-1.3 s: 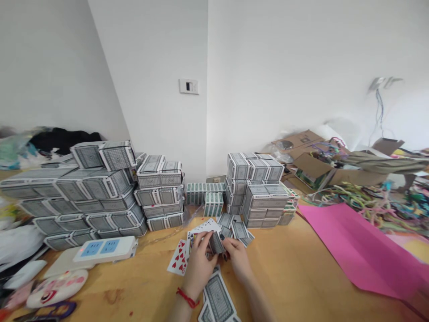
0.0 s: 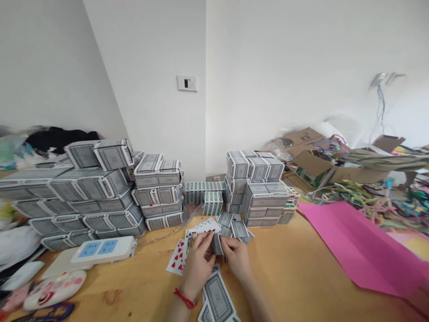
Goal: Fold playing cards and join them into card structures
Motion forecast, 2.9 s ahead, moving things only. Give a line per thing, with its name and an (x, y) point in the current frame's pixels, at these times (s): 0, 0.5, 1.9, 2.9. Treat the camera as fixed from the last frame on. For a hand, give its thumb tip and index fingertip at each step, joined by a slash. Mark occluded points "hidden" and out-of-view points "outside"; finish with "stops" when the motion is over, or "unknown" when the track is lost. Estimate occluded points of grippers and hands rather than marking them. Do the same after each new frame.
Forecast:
left hand: (210, 256)/(217, 233) (209, 255)/(220, 234) (214, 243)/(211, 254) (213, 248)/(214, 260)
right hand: (221, 240)/(218, 252) (223, 239)/(218, 235) (221, 240)/(217, 249) (222, 238)/(219, 248)

